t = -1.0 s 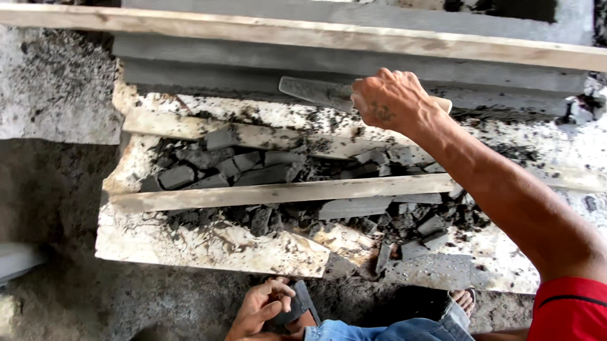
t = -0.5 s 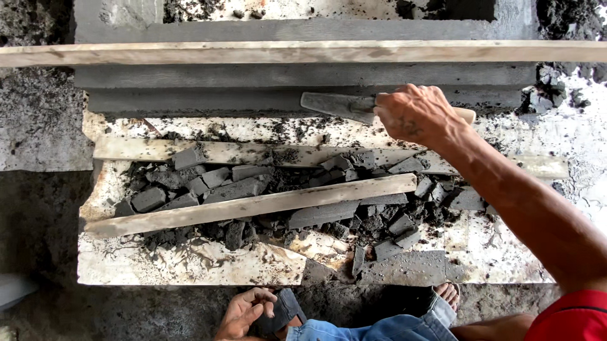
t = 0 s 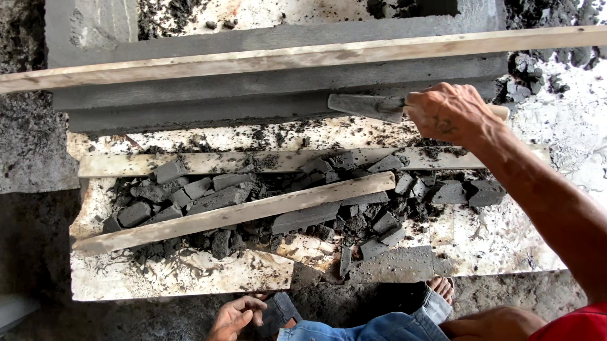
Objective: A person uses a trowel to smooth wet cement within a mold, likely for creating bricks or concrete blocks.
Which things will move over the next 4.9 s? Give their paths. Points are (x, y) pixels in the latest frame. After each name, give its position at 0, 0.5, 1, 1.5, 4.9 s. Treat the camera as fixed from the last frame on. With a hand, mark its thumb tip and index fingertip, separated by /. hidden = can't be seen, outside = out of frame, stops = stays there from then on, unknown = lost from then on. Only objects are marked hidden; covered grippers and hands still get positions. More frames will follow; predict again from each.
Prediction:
metal trowel with wooden handle: (398, 107) (445, 109) (496, 112) (572, 123) hidden
long wooden plank: (298, 58) (298, 58) (298, 58) (298, 58) (267, 98)
left hand: (250, 306)/(264, 305) (236, 310)/(252, 308) unknown
right hand: (413, 109)/(421, 116) (465, 109)/(473, 120) (519, 110)/(527, 127) (595, 133)/(597, 148) unknown

